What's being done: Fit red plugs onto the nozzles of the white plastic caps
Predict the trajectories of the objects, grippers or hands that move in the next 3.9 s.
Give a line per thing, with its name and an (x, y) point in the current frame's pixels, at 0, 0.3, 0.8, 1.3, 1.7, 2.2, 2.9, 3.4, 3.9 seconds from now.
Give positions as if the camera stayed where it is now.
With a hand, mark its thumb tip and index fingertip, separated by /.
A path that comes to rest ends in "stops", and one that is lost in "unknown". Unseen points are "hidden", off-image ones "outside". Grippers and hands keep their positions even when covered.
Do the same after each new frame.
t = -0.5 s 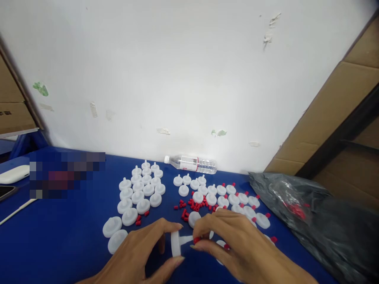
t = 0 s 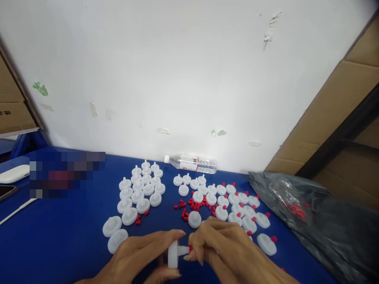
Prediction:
white plastic nozzle cap: (175, 254) (177, 246) (242, 184) (242, 187) (243, 189) (243, 192) stops
white plastic nozzle cap: (212, 190) (212, 190) (212, 190) (212, 190) (212, 187) (170, 243) (171, 247) (173, 253) (173, 254)
small red plug: (191, 248) hidden hidden hidden hidden (247, 187) stops
right hand: (209, 250)/(194, 261) (194, 241)/(186, 247) (248, 181)/(245, 185) (221, 192)/(211, 188) (227, 188)/(212, 182) (202, 243)/(185, 236) (227, 226)/(220, 228) (221, 219)/(222, 228) (217, 219)/(202, 222)

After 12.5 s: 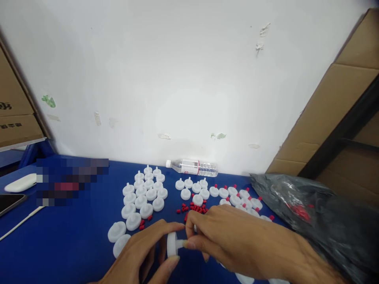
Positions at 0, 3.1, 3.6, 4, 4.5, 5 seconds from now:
right hand: (187, 244)/(196, 246) (210, 201)/(219, 214) (224, 211)/(219, 215) (220, 204)/(216, 210) (197, 236)/(193, 233) (190, 236)/(193, 234)

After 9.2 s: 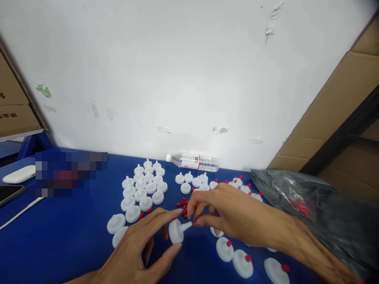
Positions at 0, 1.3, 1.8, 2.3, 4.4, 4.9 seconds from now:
white plastic nozzle cap: (176, 231) (172, 232) (169, 240) (165, 238) (223, 237) (223, 237)
white plastic nozzle cap: (197, 194) (197, 194) (197, 194) (197, 194) (199, 189) (175, 244)
small red plug: (195, 221) hidden hidden hidden (227, 231) (227, 231)
left hand: (174, 241)/(178, 214) (171, 241)/(177, 213) (166, 255)/(170, 225) (163, 250)/(165, 221) unknown
right hand: (197, 222)/(190, 219) (191, 222)/(193, 236) (198, 236)/(189, 252) (195, 241)/(186, 246) (205, 186)/(202, 192) (195, 205)/(191, 209)

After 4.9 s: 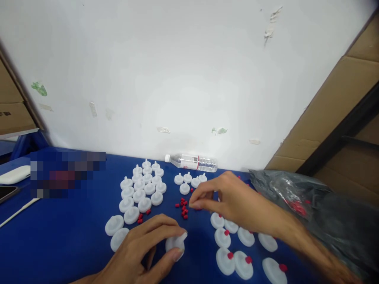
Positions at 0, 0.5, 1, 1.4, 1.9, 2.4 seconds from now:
white plastic nozzle cap: (175, 245) (173, 249) (174, 249) (176, 248) (177, 248) (171, 234)
left hand: (177, 246)/(187, 234) (175, 251)/(188, 240) (184, 261)/(188, 239) (189, 266)/(190, 238) (188, 264)/(192, 238) (182, 244)/(174, 229)
right hand: (194, 206)/(191, 210) (220, 201)/(219, 204) (227, 200)/(221, 205) (221, 201)/(224, 203) (220, 200)/(222, 201) (191, 234)/(194, 223)

